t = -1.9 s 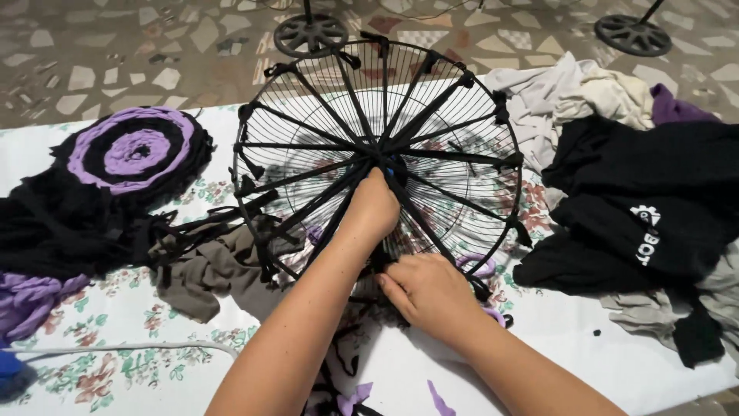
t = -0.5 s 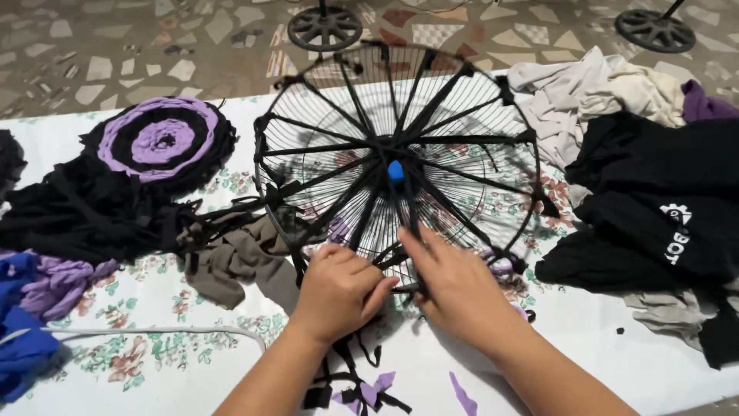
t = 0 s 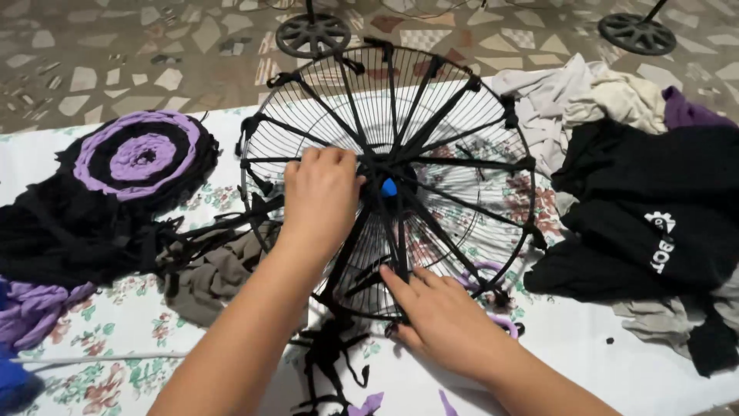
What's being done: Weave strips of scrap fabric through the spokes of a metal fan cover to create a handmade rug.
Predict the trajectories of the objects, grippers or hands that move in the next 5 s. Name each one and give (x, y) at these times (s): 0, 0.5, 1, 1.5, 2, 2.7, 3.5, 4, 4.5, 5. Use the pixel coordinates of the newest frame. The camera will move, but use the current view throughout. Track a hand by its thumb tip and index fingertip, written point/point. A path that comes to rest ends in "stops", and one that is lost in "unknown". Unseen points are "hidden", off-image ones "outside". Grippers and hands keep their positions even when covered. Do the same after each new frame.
round wire fan cover with black fabric spokes: (388, 181) (430, 164) (384, 171) (386, 170) (383, 170) (383, 165) (393, 169) (383, 186) stops
long gray fabric strip: (222, 275) (222, 275) (222, 275) (222, 275) (222, 275) (222, 275) (195, 295) (298, 306) (407, 302) (357, 322)
curved gray fabric strip: (196, 295) (196, 295) (196, 295) (196, 295) (196, 295) (196, 295) (190, 301) (191, 316) (245, 346) (286, 363)
left hand: (359, 172)/(358, 152) (414, 183)/(403, 163) (338, 168)/(324, 163) (359, 179)/(364, 175) (363, 171)/(378, 167) (367, 196)/(364, 183) (287, 242)/(291, 231) (303, 294)/(303, 283) (379, 343)/(383, 302) (313, 330)/(314, 265)
right hand: (400, 332)/(389, 267) (397, 333)/(383, 270) (400, 324)/(353, 304) (400, 324)/(354, 308) (403, 322)/(357, 304) (400, 329)/(367, 297) (436, 282)/(415, 245) (397, 331)/(378, 303) (435, 284)/(421, 279) (392, 337)/(387, 290)

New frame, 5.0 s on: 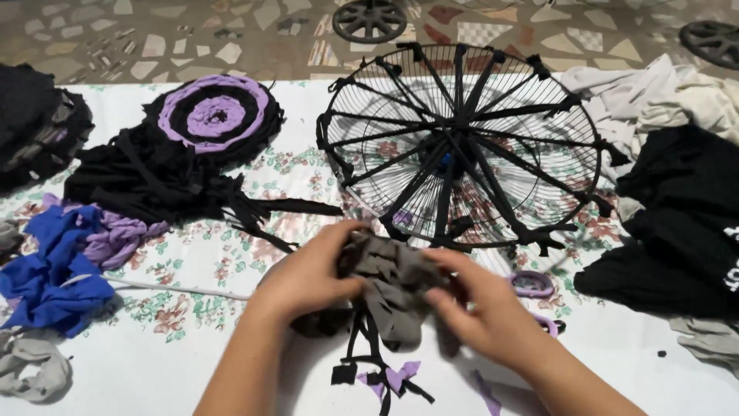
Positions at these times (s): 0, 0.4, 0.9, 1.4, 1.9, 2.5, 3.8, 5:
long gray fabric strip: (395, 283) (377, 241) (426, 275) (429, 286) (439, 278) (436, 274) (435, 268) (414, 274)
curved gray fabric strip: (329, 306) (302, 257) (265, 222) stops
purple-handled scissors: (514, 300) (514, 300) (514, 300) (514, 300) (514, 300) (514, 300) (514, 300) (485, 276)
left hand: (357, 280)/(364, 223) (283, 222)/(301, 195) (418, 273)/(416, 259) (448, 309)/(450, 239) (432, 291)/(425, 274) (430, 274)/(429, 251) (440, 283)/(442, 254) (412, 250)/(420, 245)
right hand: (431, 295)/(431, 252) (464, 277)/(450, 252) (445, 302)/(434, 250) (460, 295)/(450, 284) (462, 289)/(452, 250) (462, 280)/(454, 244) (451, 275)/(457, 267) (521, 305)/(516, 269)

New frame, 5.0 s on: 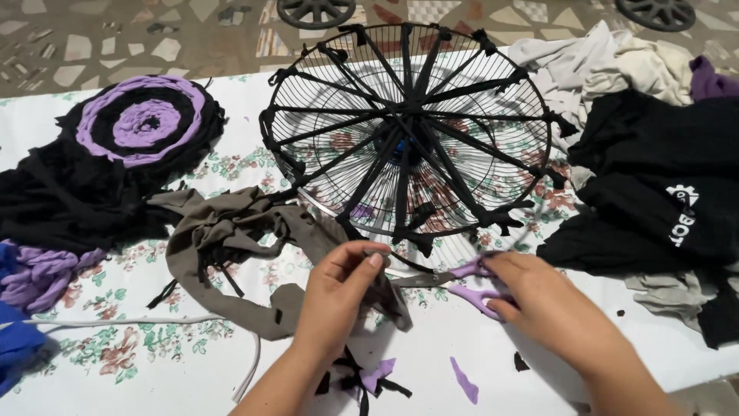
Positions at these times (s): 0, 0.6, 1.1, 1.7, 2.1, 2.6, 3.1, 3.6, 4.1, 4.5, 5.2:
round wire fan cover with black fabric spokes: (409, 129) (409, 129) (409, 129) (409, 129) (409, 129) (409, 129) (409, 129) (409, 129) (409, 129) (409, 129) (382, 212)
long gray fabric strip: (379, 287) (313, 269) (328, 258) (339, 256) (327, 264) (335, 271) (444, 281) (382, 271) (399, 242) (557, 178) (487, 334)
purple-handled scissors: (453, 280) (430, 309) (408, 304) (414, 304) (456, 303) (492, 307) stops
left hand: (377, 258)/(385, 251) (294, 227)/(280, 203) (361, 260)/(336, 245) (363, 257)/(335, 250) (303, 238)/(289, 219) (329, 242)/(330, 231) (386, 321)/(402, 299) (396, 283)/(378, 226) (382, 284)/(374, 233) (424, 315)/(424, 307) (382, 320)/(344, 325)
right hand: (491, 303)/(484, 266) (450, 346)/(449, 311) (411, 356)/(422, 306) (414, 341)/(435, 326) (483, 329)/(485, 289) (497, 300)/(483, 275) (599, 187)/(553, 175) (403, 274)/(393, 269) (432, 263)/(423, 216) (632, 186)/(630, 180) (437, 293)/(430, 275)

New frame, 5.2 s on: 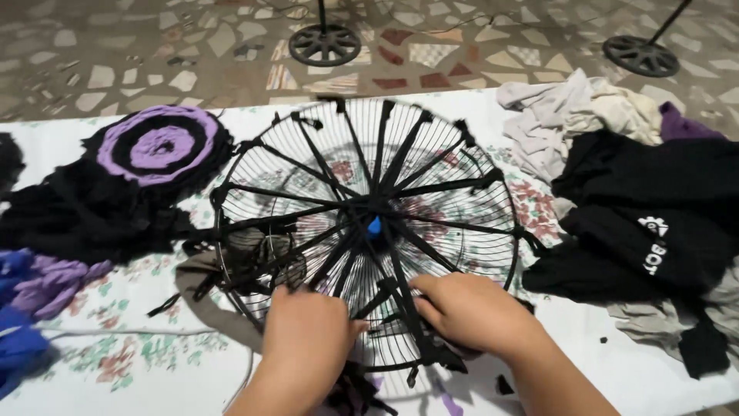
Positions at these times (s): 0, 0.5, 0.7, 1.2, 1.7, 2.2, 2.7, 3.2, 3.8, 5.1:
round wire fan cover with black fabric spokes: (367, 229) (372, 232) (376, 232) (363, 221) (368, 217) (370, 221) (382, 221) stops
long gray fabric strip: (456, 341) (412, 376) (409, 374) (428, 330) (428, 330) (430, 329) (415, 332) (378, 310) (432, 200) (378, 220)
left hand: (365, 331)/(329, 335) (397, 289)/(361, 269) (388, 259)/(375, 240) (378, 256)/(390, 251) (376, 262)/(387, 247) (381, 265)/(383, 237) (366, 252)/(370, 244) (301, 222)/(296, 217) (311, 207)/(302, 195) (347, 214)/(339, 202)
right hand: (417, 305)/(412, 290) (402, 333)/(397, 331) (400, 332)/(402, 333) (393, 257)/(384, 244) (385, 259)/(378, 233) (390, 254)/(383, 229) (392, 287)/(381, 223) (399, 332)/(391, 299) (617, 41)/(625, 11) (404, 238)/(388, 217)

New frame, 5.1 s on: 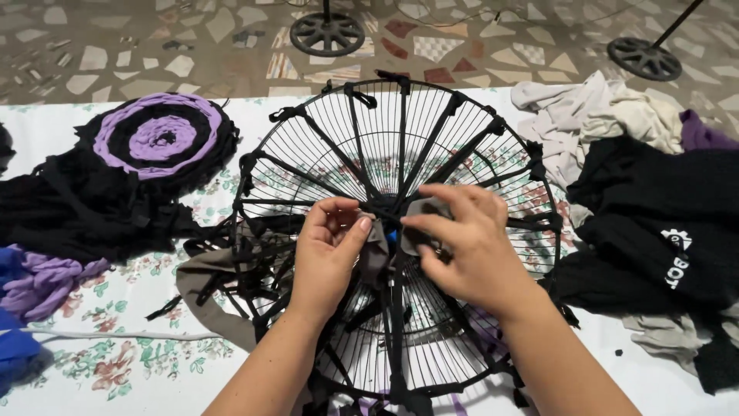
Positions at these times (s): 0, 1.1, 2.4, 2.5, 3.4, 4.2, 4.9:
long gray fabric strip: (404, 231) (401, 227) (408, 236) (405, 239) (410, 240) (410, 243) (418, 237)
left hand: (366, 221)/(357, 207) (389, 234)/(393, 229) (370, 230)/(374, 223) (375, 234)/(379, 227) (394, 232)/(395, 232) (394, 235)/(395, 229) (399, 245)/(399, 232)
right hand: (430, 250)/(414, 227) (415, 230)/(415, 212) (449, 214)/(449, 200) (441, 220)/(437, 205) (423, 228)/(409, 206) (422, 232)/(407, 235) (428, 230)/(416, 229)

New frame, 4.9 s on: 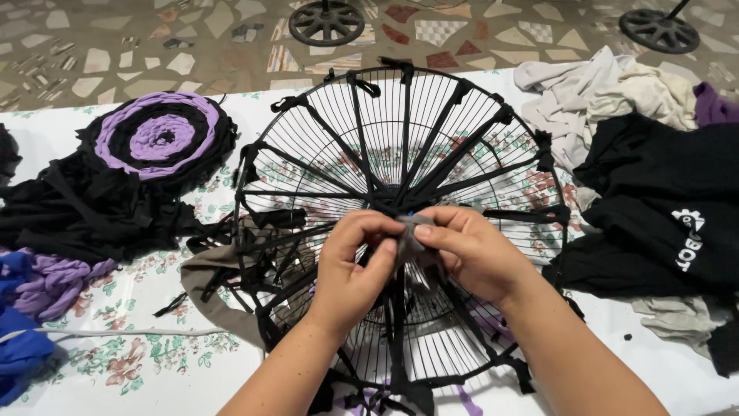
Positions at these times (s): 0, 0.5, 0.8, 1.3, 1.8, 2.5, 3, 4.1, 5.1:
long gray fabric strip: (411, 236) (410, 234) (413, 239) (402, 236) (400, 241) (400, 242) (400, 243) (382, 241) (453, 201)
left hand: (393, 245)/(392, 232) (398, 241)/(391, 228) (403, 246)/(397, 237) (386, 235)/(380, 233) (383, 231)/(393, 224) (387, 236)/(385, 232) (386, 234)/(384, 233) (355, 221)/(351, 223) (380, 241)/(385, 232)
right hand: (423, 228)/(411, 228) (423, 225)/(418, 232) (424, 222)/(421, 230) (413, 233)/(406, 239) (418, 224)/(410, 231) (414, 232)/(403, 237) (411, 231)/(404, 236) (397, 249)/(398, 224) (604, 151)/(587, 146)

